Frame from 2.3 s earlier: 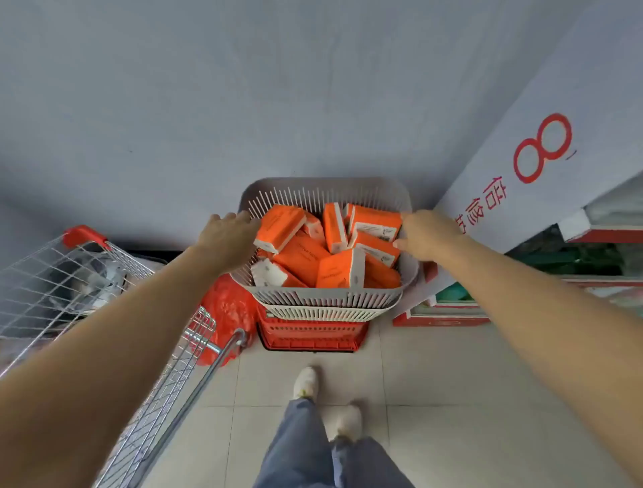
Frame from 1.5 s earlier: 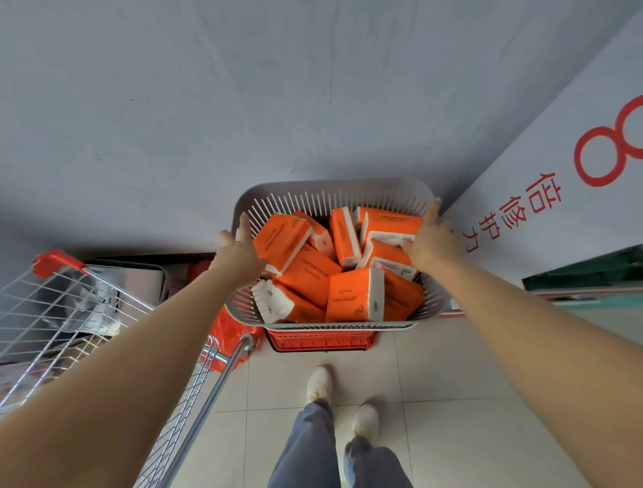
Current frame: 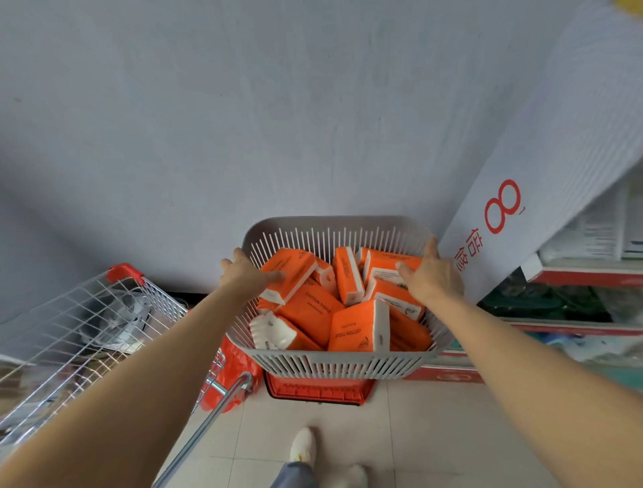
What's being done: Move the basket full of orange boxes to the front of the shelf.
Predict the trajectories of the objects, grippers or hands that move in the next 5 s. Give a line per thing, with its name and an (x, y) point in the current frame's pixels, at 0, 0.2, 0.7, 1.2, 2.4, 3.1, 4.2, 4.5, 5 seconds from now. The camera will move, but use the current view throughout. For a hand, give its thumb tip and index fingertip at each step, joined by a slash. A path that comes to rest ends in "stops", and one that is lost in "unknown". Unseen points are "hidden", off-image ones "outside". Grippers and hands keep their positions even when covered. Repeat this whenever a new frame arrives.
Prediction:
gray slotted basket: (340, 297) (341, 314) (332, 397) outside hidden hidden hidden hidden hidden
left hand: (287, 274)/(246, 252) (286, 289)/(243, 254) (268, 349)/(228, 291) (366, 462)/(319, 364) outside unknown
right hand: (399, 262)/(434, 233) (405, 280)/(442, 248) (426, 365)/(483, 332) outside unknown

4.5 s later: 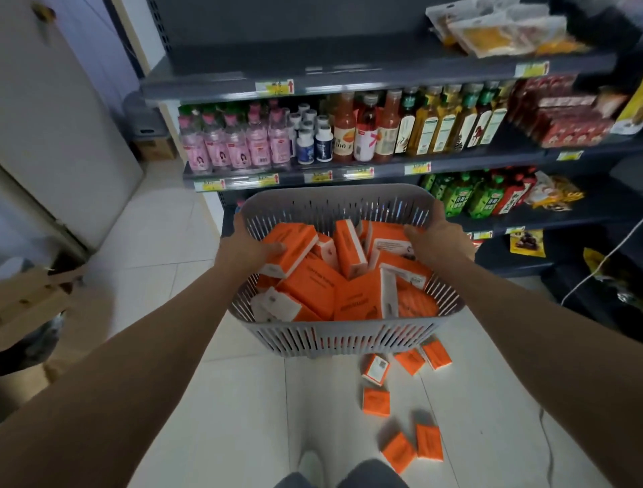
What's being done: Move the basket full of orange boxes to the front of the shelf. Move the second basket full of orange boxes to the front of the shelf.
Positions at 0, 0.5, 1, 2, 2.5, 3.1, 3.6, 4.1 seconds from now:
gray slotted basket: (344, 269) (355, 218) (353, 210) (351, 217) (350, 212) hidden hidden hidden
left hand: (293, 243)/(247, 212) (310, 207)/(274, 186) (318, 207)/(283, 187) (314, 216)/(287, 196) (286, 186)/(270, 172) outside unknown
right hand: (408, 223)/(435, 203) (400, 188)/(420, 169) (391, 191)/(406, 173) (388, 204)/(403, 187) (323, 179)/(330, 174) outside unknown

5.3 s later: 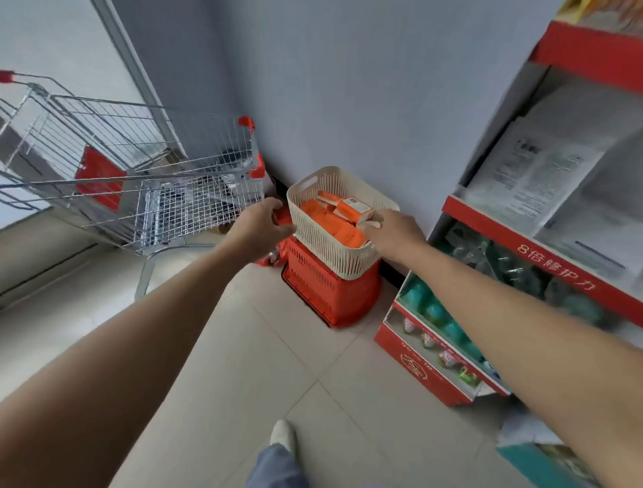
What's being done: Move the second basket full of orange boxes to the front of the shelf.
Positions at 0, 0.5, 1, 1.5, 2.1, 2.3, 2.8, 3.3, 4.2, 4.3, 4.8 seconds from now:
cream slotted basket: (340, 220) (340, 220) (342, 215) (343, 224) (334, 207) (323, 202) (300, 228) (302, 337) outside hidden hidden
left hand: (294, 225)/(284, 206) (321, 168)/(315, 157) (318, 179)/(318, 169) (319, 189)/(324, 167) (308, 165)/(308, 141) (291, 153)/(291, 128) (271, 175)/(280, 145) (301, 265)/(339, 226) outside unknown
right hand: (360, 222)/(375, 221) (368, 181)/(380, 188) (369, 208)/(389, 210) (371, 221)/(400, 216) (366, 204)/(399, 196) (359, 200)/(392, 192) (338, 235)/(379, 235) (313, 410)/(358, 472) unknown

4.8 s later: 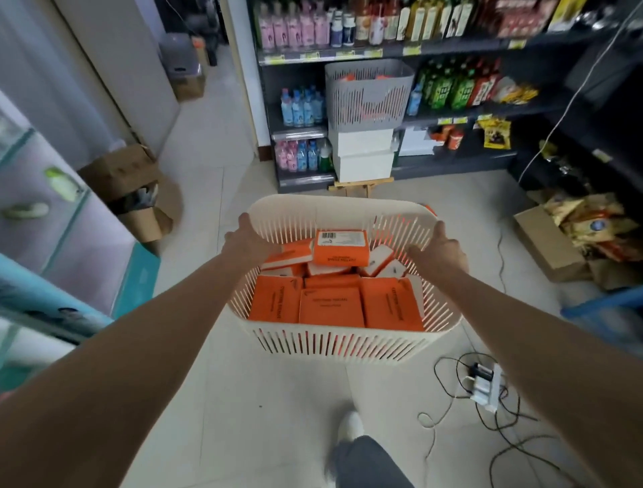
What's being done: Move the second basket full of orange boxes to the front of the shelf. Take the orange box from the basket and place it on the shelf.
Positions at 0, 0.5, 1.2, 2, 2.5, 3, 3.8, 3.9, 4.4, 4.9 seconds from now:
cream slotted basket: (344, 278) (342, 174) (351, 150) (337, 180) (342, 211) (363, 214) (368, 201) stops
left hand: (288, 243)/(250, 217) (306, 155)/(274, 146) (325, 143)/(302, 137) (315, 178)/(299, 172) (324, 209)/(309, 203) (345, 213)/(331, 206) (359, 156)/(356, 152) (360, 138)/(358, 131) (365, 48)/(370, 32) (354, 57)/(352, 52)
right hand: (412, 243)/(437, 226) (386, 155)/(403, 144) (382, 147)/(395, 136) (362, 179)/(371, 167) (361, 210)/(369, 198) (381, 212)/(391, 201) (383, 156)/(387, 152) (387, 137)/(389, 132) (398, 42)/(397, 34) (384, 53)/(384, 51)

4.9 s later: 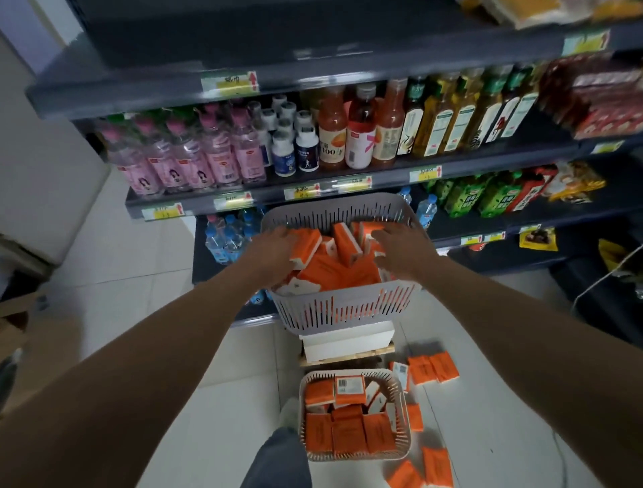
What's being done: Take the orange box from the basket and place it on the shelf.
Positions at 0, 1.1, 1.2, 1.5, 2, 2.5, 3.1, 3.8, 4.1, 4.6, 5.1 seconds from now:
orange tissue box: (304, 247) (298, 256) (297, 254) (303, 227) (232, 118) outside outside outside outside outside outside
orange tissue box: (362, 272) (354, 265) (355, 258) (362, 227) (319, 100) outside outside outside outside stops
left hand: (306, 259)/(302, 237) (290, 249)/(310, 232) (297, 238)/(309, 226) (298, 205)/(305, 193) (207, 90)/(204, 71) outside outside outside outside outside (262, 90)/(264, 76)
right hand: (371, 255)/(373, 236) (367, 267)/(368, 250) (368, 258)/(370, 245) (376, 210)/(376, 195) (345, 73)/(335, 39) outside outside outside outside outside (297, 67)/(299, 61)

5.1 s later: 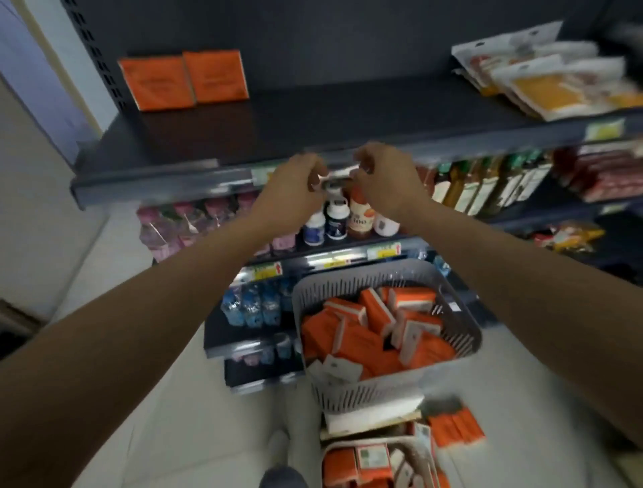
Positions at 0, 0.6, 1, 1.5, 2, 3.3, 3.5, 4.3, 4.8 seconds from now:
orange tissue box: (358, 344) (358, 344) (360, 342) (367, 332) (355, 248) (257, 91) (258, 92) (274, 70) (267, 67)
orange tissue box: (430, 350) (430, 350) (423, 345) (427, 327) (458, 239) (336, 77) (335, 76) (333, 64) (317, 62)
left hand: (321, 188)/(322, 174) (346, 330)/(344, 330) (348, 342)/(347, 336) (357, 334)/(356, 305) (363, 233)/(362, 211) (264, 87)/(263, 59) (240, 93)/(240, 71) (260, 57)/(252, 42) (238, 55)/(238, 36)
right hand: (356, 167)/(356, 158) (411, 319)/(408, 315) (410, 325)/(413, 328) (430, 324)/(420, 314) (435, 211)/(431, 191) (325, 73)/(322, 55) (342, 80)/(320, 50) (351, 53)/(348, 32) (337, 59)/(345, 42)

